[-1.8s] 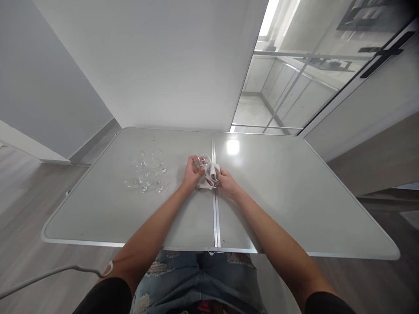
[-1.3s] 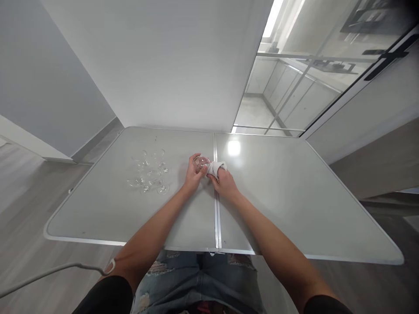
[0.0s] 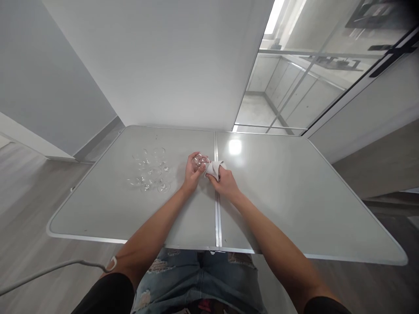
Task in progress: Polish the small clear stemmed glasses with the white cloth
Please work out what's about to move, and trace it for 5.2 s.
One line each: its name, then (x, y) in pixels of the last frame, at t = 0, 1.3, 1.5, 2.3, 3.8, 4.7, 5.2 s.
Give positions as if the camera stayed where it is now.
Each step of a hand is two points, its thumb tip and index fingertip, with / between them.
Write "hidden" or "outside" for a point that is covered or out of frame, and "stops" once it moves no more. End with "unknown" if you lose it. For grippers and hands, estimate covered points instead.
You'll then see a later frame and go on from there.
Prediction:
white cloth: (215, 168) (215, 169) (212, 172) (211, 179) (230, 158) (226, 158) (224, 161)
left hand: (204, 165)/(200, 154) (204, 165)/(199, 154) (204, 165)/(200, 154) (204, 165)/(201, 154) (212, 170)/(206, 159) (210, 168)/(203, 158) (209, 166)/(201, 157)
right hand: (208, 175)/(210, 173) (208, 176)/(211, 174) (208, 174)/(210, 172) (210, 172)/(210, 175) (232, 159)/(227, 154) (228, 161)/(223, 157) (226, 162)/(221, 157)

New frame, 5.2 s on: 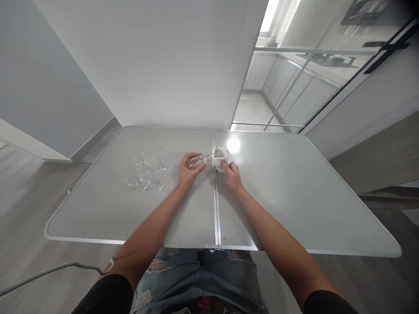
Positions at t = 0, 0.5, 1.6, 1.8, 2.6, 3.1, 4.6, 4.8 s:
white cloth: (222, 160) (224, 158) (223, 158) (224, 157) (225, 156) (224, 157) hidden (238, 163)
small clear stemmed glass: (200, 160) (203, 161) (200, 160) (202, 162) (204, 163) (202, 162) (212, 165) (234, 151)
left hand: (206, 165)/(199, 156) (208, 166)/(201, 157) (206, 165)/(199, 156) (207, 167)/(200, 157) (209, 168)/(202, 158) (207, 166)/(200, 157) (216, 177)/(207, 157) (212, 170)/(204, 158)
right hand: (224, 161)/(219, 156) (226, 160)/(221, 155) (225, 161)/(220, 155) (226, 160)/(220, 156) (227, 160)/(221, 157) (225, 161)/(221, 158) (225, 164)/(221, 163) (239, 159)/(236, 158)

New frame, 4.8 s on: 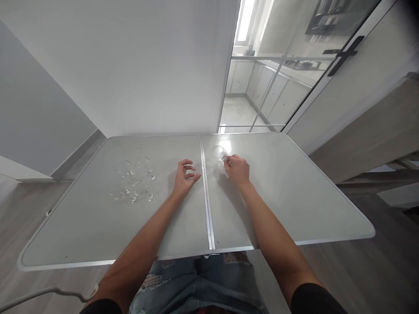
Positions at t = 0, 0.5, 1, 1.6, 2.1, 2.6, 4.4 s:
white cloth: (226, 166) (239, 172) (241, 175) (238, 193) (167, 210) (190, 191) hidden
small clear stemmed glass: (221, 154) (241, 156) (240, 158) stops
small clear stemmed glass: (147, 192) (147, 192) (147, 192) (147, 192) (147, 192) (168, 182) (193, 171)
left hand: (200, 175)/(192, 164) (200, 174)/(199, 172) stops
right hand: (226, 161)/(225, 161) (239, 162)/(239, 161) (238, 166)/(238, 162) (222, 182)/(232, 184) (155, 201)/(146, 183) (179, 180)/(183, 181) unknown

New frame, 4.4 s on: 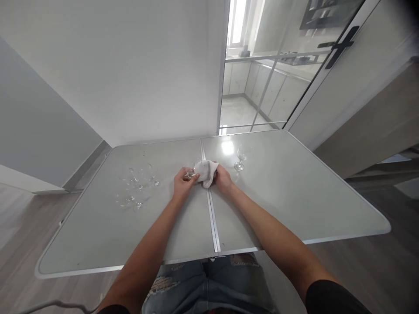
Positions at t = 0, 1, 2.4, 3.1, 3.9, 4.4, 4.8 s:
small clear stemmed glass: (195, 174) (193, 170) (201, 174) (201, 174) (201, 177) (202, 176) (204, 175)
left hand: (199, 175)/(196, 174) (192, 173)/(189, 174) (204, 183)/(199, 172) stops

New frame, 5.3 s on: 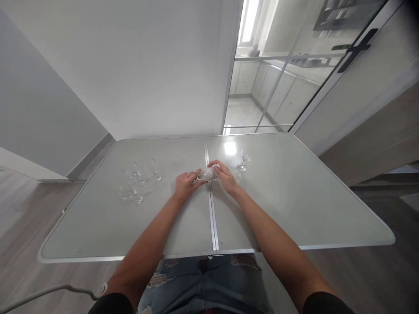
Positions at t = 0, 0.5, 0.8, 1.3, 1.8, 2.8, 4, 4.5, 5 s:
white cloth: (211, 173) (212, 172) (207, 171) (208, 172) (209, 170) (217, 167) (206, 165) (207, 184) (204, 161)
left hand: (205, 181)/(201, 170) (207, 182)/(202, 171) (206, 181)/(201, 170) (207, 181)/(201, 170) (207, 180)/(201, 170) (207, 179)/(202, 173) (202, 176)/(202, 183) (209, 191)/(206, 195) (199, 168)/(198, 180)
right hand: (215, 165)/(209, 168) (216, 164)/(209, 164) (212, 168)/(206, 161) (213, 167)/(207, 162) (216, 165)/(209, 159) (225, 159)/(221, 154) (218, 163)/(204, 164) (224, 169)/(216, 180) (203, 178)/(196, 164)

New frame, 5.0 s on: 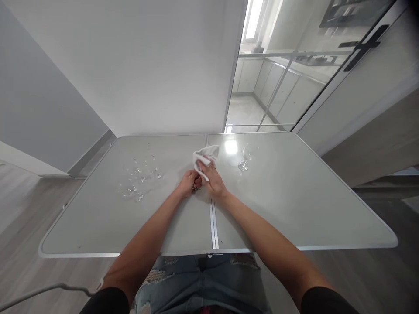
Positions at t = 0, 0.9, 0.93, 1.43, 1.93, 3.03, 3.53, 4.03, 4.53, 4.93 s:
white cloth: (205, 160) (210, 163) (208, 163) (206, 172) (213, 175) (211, 178) (199, 175) (205, 184) (205, 187) (201, 184)
small clear stemmed glass: (200, 172) (199, 166) (199, 165) (202, 174) (209, 176) (207, 173) (192, 165) (197, 167) (195, 167) (193, 166)
left hand: (199, 166)/(198, 178) (197, 168)/(198, 177) (197, 167)/(197, 177) (204, 181)/(200, 182) (210, 182)/(201, 185) (206, 179)/(207, 182) (194, 171)/(192, 157) (191, 165)/(194, 158) stops
right hand: (203, 176)/(197, 162) (217, 167)/(209, 158) (212, 170)/(205, 161) (204, 175)/(200, 168) (216, 161)/(212, 164) (220, 161)/(209, 163) (197, 175)/(195, 166) (199, 176)/(199, 181) (198, 175)/(200, 182) (197, 178)/(203, 179)

